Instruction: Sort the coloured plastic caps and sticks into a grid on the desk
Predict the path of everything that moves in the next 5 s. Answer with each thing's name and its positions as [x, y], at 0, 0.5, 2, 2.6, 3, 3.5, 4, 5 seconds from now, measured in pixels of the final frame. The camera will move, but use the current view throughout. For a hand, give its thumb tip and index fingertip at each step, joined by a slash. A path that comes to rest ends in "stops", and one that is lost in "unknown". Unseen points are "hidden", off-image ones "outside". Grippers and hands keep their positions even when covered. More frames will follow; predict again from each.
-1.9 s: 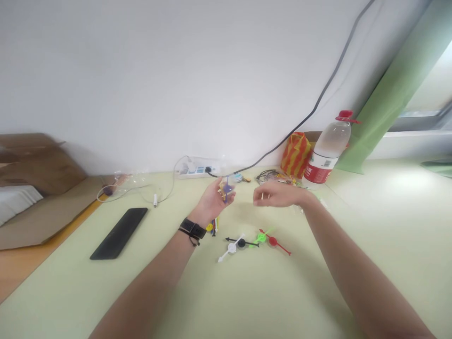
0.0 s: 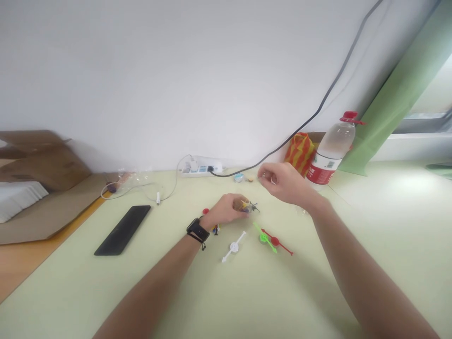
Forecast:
green plastic spinner arrow: [264, 237] [263, 237] [243, 206] [244, 205] [243, 205] [246, 204] hidden hidden
red plastic spinner arrow: [275, 241] [275, 241] [275, 241] [275, 241] [262, 220] [260, 184] [257, 191] [253, 200]
white plastic spinner arrow: [234, 248] [234, 248] [234, 248] [234, 248] [234, 248] [234, 248] [234, 248] [245, 213]
right hand: [265, 183]/[263, 183] [258, 229]/[255, 227] [261, 181]/[259, 183] [268, 235]/[264, 236] [269, 212]/[258, 209] [267, 182]/[263, 183] [240, 239]/[235, 236] [261, 207]/[261, 215]

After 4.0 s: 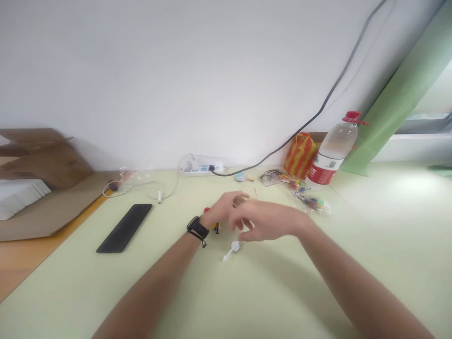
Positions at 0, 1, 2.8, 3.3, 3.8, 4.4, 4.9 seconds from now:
clear plastic bag: [246, 199] [247, 205] [249, 205] [249, 205] [248, 206] [258, 247] [259, 247]
black plastic spinner arrow: hidden hidden [255, 211] hidden hidden [264, 252] [266, 253]
green plastic spinner arrow: hidden hidden [245, 213] [245, 212] [244, 214] [248, 232] [252, 249]
red plastic spinner arrow: [259, 190] [254, 199] [255, 203] [255, 203] [255, 205] [262, 225] [268, 244]
white plastic spinner arrow: [235, 246] [247, 212] hidden hidden hidden hidden [249, 242]
right hand: [242, 238]/[237, 234] [263, 206]/[263, 213] [260, 183]/[267, 195] [260, 183]/[266, 195] [264, 198]/[264, 200] [265, 220]/[261, 209] [270, 221]/[268, 212]

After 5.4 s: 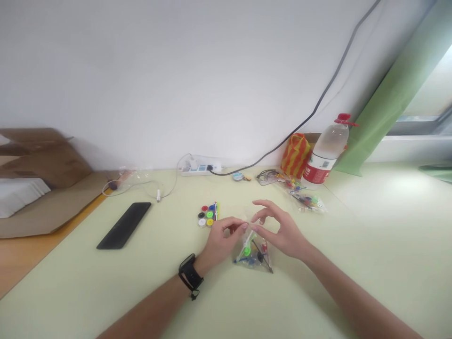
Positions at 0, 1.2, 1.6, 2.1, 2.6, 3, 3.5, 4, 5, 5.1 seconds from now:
clear plastic bag: [253, 250] [247, 236] [246, 235] [253, 236] [254, 237] [251, 250] [244, 244] [241, 240] [243, 247] [244, 252]
black plastic spinner arrow: [260, 256] [254, 244] [253, 241] [257, 242] [261, 243] [259, 257] [251, 252] [248, 248] [250, 254] [251, 259]
green plastic spinner arrow: [247, 251] [240, 241] [240, 237] [248, 234] [248, 236] [244, 252] [236, 250] [233, 246] [235, 251] [236, 256]
red plastic spinner arrow: [265, 248] hidden hidden hidden hidden [264, 249] [256, 243] [253, 240] [254, 246] [256, 251]
white plastic spinner arrow: [246, 242] hidden hidden hidden hidden [247, 246] [240, 239] [238, 236] [239, 242] [240, 246]
left hand: [247, 225]/[248, 229] [240, 220]/[241, 219] [247, 223]/[248, 226] [250, 228]/[248, 231] [249, 226]/[245, 229] [250, 229]/[249, 223] [241, 218]/[239, 215] [234, 216]/[237, 213] [242, 220]/[241, 226] [244, 223]/[243, 228]
right hand: [254, 227]/[253, 206] [253, 224]/[254, 224] [257, 216]/[260, 219] [258, 216]/[258, 215] [259, 213]/[259, 217] [252, 221]/[252, 228] [255, 221]/[253, 222] [259, 218]/[255, 215] [255, 219]/[252, 218] [253, 221]/[252, 224]

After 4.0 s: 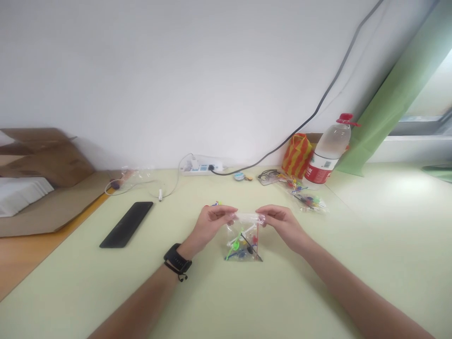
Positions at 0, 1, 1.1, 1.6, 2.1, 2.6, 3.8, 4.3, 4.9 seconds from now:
clear plastic bag: [243, 239] [245, 246] [245, 251] [246, 256] [246, 254] [244, 245] [245, 254] [246, 242] [245, 242]
black plastic spinner arrow: [250, 248] [252, 253] [253, 259] [254, 265] [254, 262] [252, 252] [252, 260] [253, 248] [252, 247]
green plastic spinner arrow: [235, 245] [236, 250] [238, 255] [238, 260] [238, 257] [236, 248] [237, 254] [238, 244] [238, 242]
red plastic spinner arrow: [255, 239] [256, 245] [257, 250] [259, 255] [258, 252] [257, 243] [258, 250] [258, 239] [257, 240]
white plastic spinner arrow: [240, 235] [240, 241] [242, 245] [242, 250] [242, 246] [242, 239] [241, 244] [244, 234] [243, 234]
left hand: [236, 215]/[238, 212] [244, 220]/[243, 225] [246, 223]/[244, 228] [246, 224]/[246, 227] [245, 225]/[244, 222] [238, 220]/[240, 218] [246, 229]/[247, 227] [239, 221]/[241, 218] [240, 222]/[240, 222]
right hand: [260, 217]/[256, 215] [256, 218]/[253, 218] [255, 220]/[253, 223] [252, 223]/[252, 229] [254, 222]/[254, 226] [258, 220]/[253, 219] [250, 226]/[248, 231] [258, 221]/[252, 221] [255, 220]/[257, 222]

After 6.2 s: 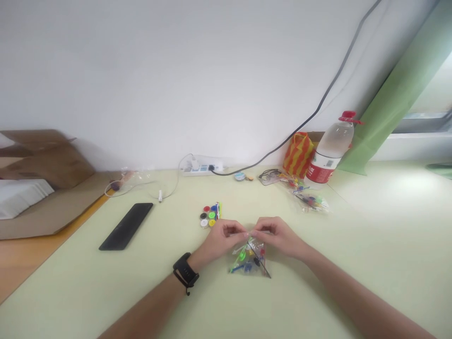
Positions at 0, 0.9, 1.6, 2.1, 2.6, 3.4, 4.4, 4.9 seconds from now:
clear plastic bag: [249, 257] [253, 259] [252, 245] [251, 244] [251, 248] [259, 246] [307, 193] [307, 193]
black plastic spinner arrow: [258, 261] [261, 264] [260, 248] [258, 248] [258, 252] [267, 251] hidden hidden
green plastic spinner arrow: [242, 255] [245, 258] [245, 246] [244, 246] [243, 250] [251, 247] hidden hidden
red plastic spinner arrow: [262, 252] [266, 254] [264, 246] [263, 240] [262, 244] [271, 242] hidden hidden
red plastic cap: [207, 209] [207, 209] [207, 209] [207, 209] [207, 209] [207, 209] [207, 209] [221, 213]
black plastic cap: [203, 216] [203, 216] [203, 216] [203, 216] [203, 216] [203, 216] [203, 216] [215, 218]
blue plastic stick: hidden hidden hidden hidden hidden hidden [216, 219] [241, 233]
white plastic stick: hidden hidden hidden hidden hidden hidden [217, 215] [249, 231]
green plastic stick: hidden hidden hidden hidden hidden hidden [220, 212] [252, 228]
yellow plastic stick: hidden hidden hidden hidden hidden hidden [220, 220] [235, 238]
left hand: [252, 236]/[249, 239] [249, 237]/[244, 243] [246, 226]/[243, 232] [243, 224]/[244, 228] [247, 230]/[246, 234] [240, 224]/[233, 231] [194, 195]/[203, 197] [246, 238]/[250, 221]
right hand: [251, 233]/[253, 240] [259, 236]/[269, 243] [261, 225]/[262, 230] [259, 222]/[259, 228] [256, 226]/[257, 231] [265, 226]/[265, 230] [279, 210]/[281, 215] [254, 245]/[249, 213]

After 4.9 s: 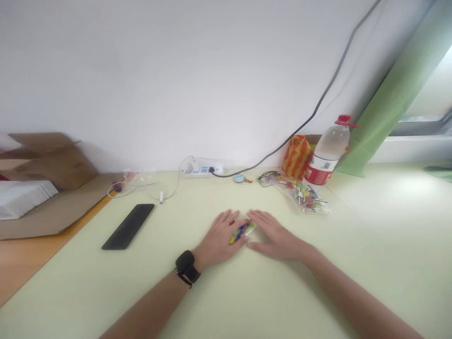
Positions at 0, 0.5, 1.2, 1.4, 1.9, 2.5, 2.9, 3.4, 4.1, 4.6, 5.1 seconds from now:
red plastic cap: [220, 213] [234, 217] [241, 210] stops
blue plastic cap: [213, 209] [213, 209] [247, 228] [252, 221] [252, 222] [252, 222] [252, 222] hidden hidden [253, 223] [263, 212]
black plastic cap: [214, 218] [225, 220] hidden hidden hidden [234, 213] stops
white plastic cap: [211, 224] [219, 224] [234, 231] [233, 233] [227, 227] stops
blue plastic stick: [239, 234] [238, 237] [243, 231] [243, 231] [243, 229] [243, 232] [241, 232] [241, 226] [246, 222] [257, 218] [268, 213]
black plastic stick: hidden hidden [243, 234] [243, 234] [241, 231] [240, 232] [242, 235] [241, 233] [241, 233] [241, 233] [234, 229]
red plastic stick: hidden hidden hidden hidden hidden [238, 240] [238, 240] [238, 240] [240, 233] [247, 231] [247, 231]
white plastic stick: [248, 232] [247, 236] [246, 248] [246, 248] [246, 248] [246, 248] [246, 248] [253, 248] [244, 242] [246, 242] hidden
green plastic stick: [251, 229] [248, 235] [246, 242] [246, 242] [246, 242] [246, 242] [246, 242] [246, 242] [246, 240] [248, 240] [259, 240]
yellow plastic stick: [234, 238] [238, 240] [252, 245] stops
left hand: [245, 239]/[249, 222] [235, 222]/[235, 212] [243, 241]/[249, 227] [242, 238]/[244, 232] [233, 228]/[244, 226] [237, 231]/[242, 228] [241, 233]/[243, 231] [250, 255]/[250, 216] [250, 246]/[244, 210] [246, 244]/[246, 221] [260, 267]/[260, 255]
right hand: [252, 245]/[247, 214] [256, 235]/[249, 236] [253, 239]/[242, 226] [256, 236]/[248, 222] [257, 238]/[249, 237] [257, 241]/[256, 241] [255, 238]/[253, 240] [250, 232]/[244, 232] [253, 227]/[252, 230] [258, 222]/[255, 224] [265, 214]/[265, 214]

